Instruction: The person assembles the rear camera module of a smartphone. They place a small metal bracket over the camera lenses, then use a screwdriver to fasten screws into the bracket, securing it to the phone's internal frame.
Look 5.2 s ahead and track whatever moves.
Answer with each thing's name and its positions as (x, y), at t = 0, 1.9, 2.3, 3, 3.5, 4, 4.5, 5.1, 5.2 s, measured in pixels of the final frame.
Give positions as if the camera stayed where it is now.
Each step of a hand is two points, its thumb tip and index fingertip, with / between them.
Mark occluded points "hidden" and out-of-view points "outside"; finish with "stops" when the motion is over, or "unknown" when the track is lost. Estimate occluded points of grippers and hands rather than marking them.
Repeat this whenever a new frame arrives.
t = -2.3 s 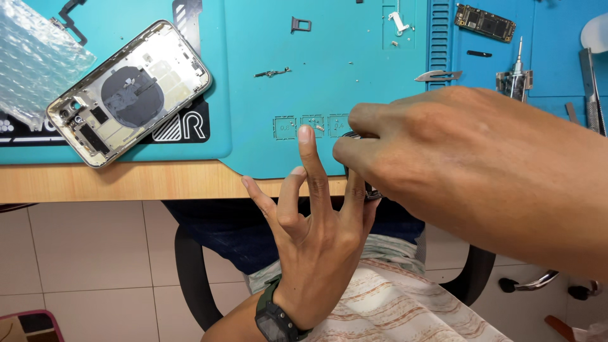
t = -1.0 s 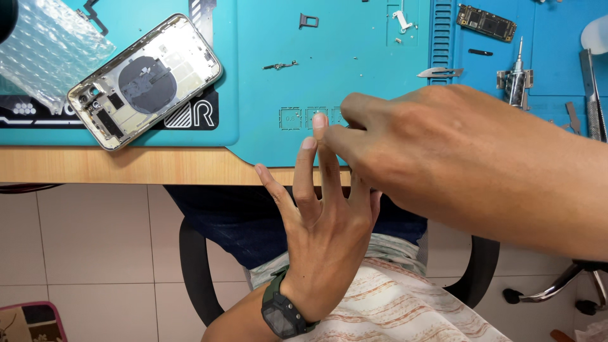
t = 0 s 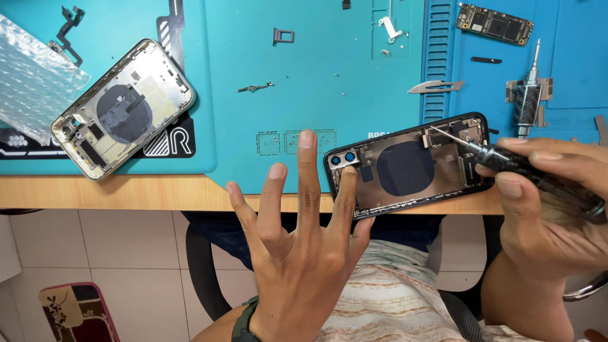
black precision screwdriver: (527, 172) hidden outside outside outside hidden hidden hidden hidden
black precision screwdriver: (529, 99) (529, 99) (529, 99) (538, 103) (443, 82) (324, 57) (349, 61) stops
left hand: (374, 209)/(347, 175) (295, 123)/(300, 96) (282, 74)/(285, 24) (278, 71)/(265, 58) (259, 82)/(251, 62) (250, 73)/(254, 62) (279, 87)/(244, 53) (273, 83)/(234, 53) (272, 83)/(232, 54)

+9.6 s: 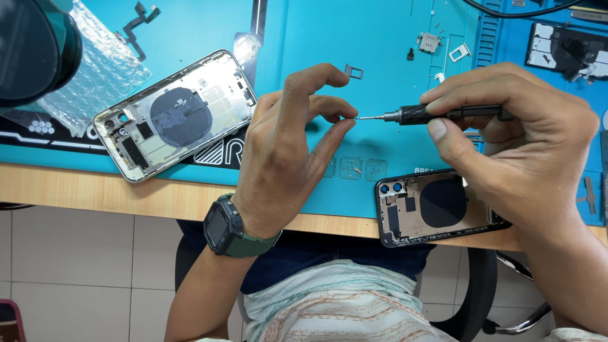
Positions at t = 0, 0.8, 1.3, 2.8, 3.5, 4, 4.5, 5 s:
black precision screwdriver: (435, 114) (435, 114) (434, 114) (435, 115) (435, 114) (434, 115) (455, 106) (539, 222)
tiny screw: (357, 119) (357, 119) (357, 120) (356, 120) (356, 120) (356, 120) (369, 107) (451, 167)
left hand: (352, 119)/(339, 83) (352, 120)/(339, 85) (353, 121)/(339, 86) (352, 122)/(338, 85) (352, 122)/(338, 85) (351, 122)/(339, 85) (367, 133)/(338, 87) (394, 250)/(386, 187)
right hand: (433, 113)/(438, 107) (431, 115)/(437, 106) (430, 117)/(436, 105) (430, 117)/(436, 106) (431, 117)/(436, 107) (429, 118)/(435, 106) (453, 109)/(463, 98) (525, 232)/(561, 229)

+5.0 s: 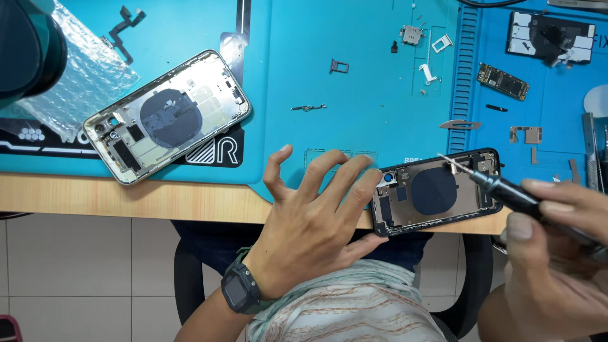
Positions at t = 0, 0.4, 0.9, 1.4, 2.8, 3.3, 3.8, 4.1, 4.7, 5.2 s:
black phone housing: (435, 192) (449, 194) (451, 192) stops
black precision screwdriver: (525, 203) (468, 232) (448, 234) (444, 229) (439, 224) (438, 224) (440, 224) (440, 222) (442, 222) (459, 218)
tiny screw: (439, 155) (417, 184) (401, 192) (395, 186) (390, 186) (390, 186) (390, 186) (390, 187) (391, 187) (399, 185)
left hand: (388, 240)/(375, 177) (410, 246)/(378, 192) (413, 244)/(379, 195) (415, 243)/(383, 191) stops
right hand: (513, 214)/(547, 208) (452, 247)/(479, 233) (435, 260)/(454, 236) (433, 256)/(451, 230) (432, 236)/(446, 224) (432, 241)/(448, 224) (435, 237)/(448, 223) (439, 232)/(450, 223) (439, 229)/(451, 219) (456, 218)/(468, 212)

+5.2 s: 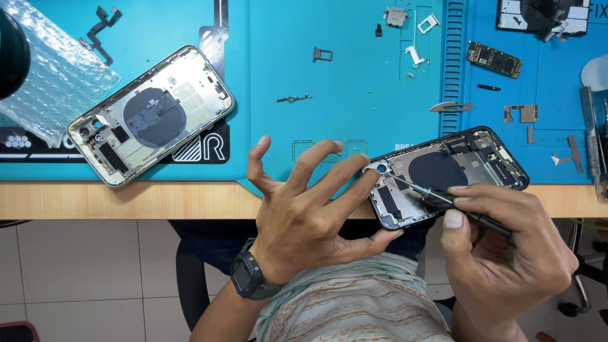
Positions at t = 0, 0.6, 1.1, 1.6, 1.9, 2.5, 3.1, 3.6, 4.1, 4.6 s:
black phone housing: (444, 177) (444, 177) (443, 178) (446, 177) (442, 179) (428, 176) stops
black precision screwdriver: (452, 204) (443, 206) (442, 208) (445, 209) (457, 196) (452, 190) (437, 198) stops
tiny screw: (390, 174) (383, 179) (382, 183) (385, 185) (394, 166) (390, 165) (372, 182) stops
left hand: (404, 233)/(372, 180) (405, 233)/(376, 178) (403, 232)/(378, 182) (404, 230)/(375, 178) (402, 231)/(371, 182) (386, 213)/(373, 190) (369, 182)/(353, 180) (360, 179)/(352, 182) stops
right hand: (449, 205)/(462, 198) (441, 210)/(455, 198) (440, 211)/(454, 201) (447, 213)/(461, 203) (467, 200)/(481, 194) (466, 186)/(468, 186) (451, 193)/(455, 192) stops

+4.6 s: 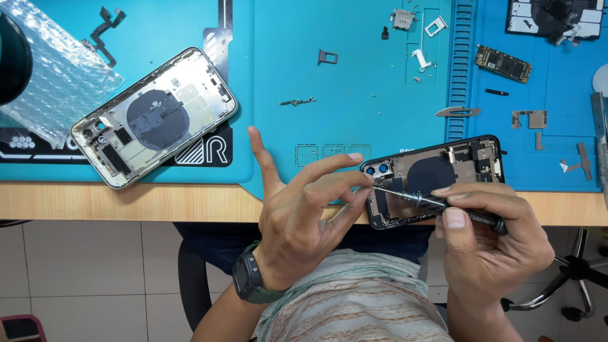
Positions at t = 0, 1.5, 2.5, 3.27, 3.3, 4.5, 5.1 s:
black phone housing: (433, 182) (433, 182) (434, 182) (447, 180) stops
black precision screwdriver: (441, 206) (438, 206) (469, 225) (440, 215) (439, 215) (437, 212) (438, 209)
tiny screw: (373, 187) (373, 188) (405, 184) (391, 178) (390, 178) (385, 176) (385, 175)
left hand: (365, 186)/(355, 187) (362, 186)/(351, 189) (401, 229)/(381, 187) (411, 230)/(375, 179) stops
right hand: (452, 203)/(458, 199) (446, 202)/(453, 200) (473, 231)/(493, 223) (436, 219)/(449, 214) (437, 218)/(448, 213) (434, 216)/(445, 210) (434, 212)/(447, 205)

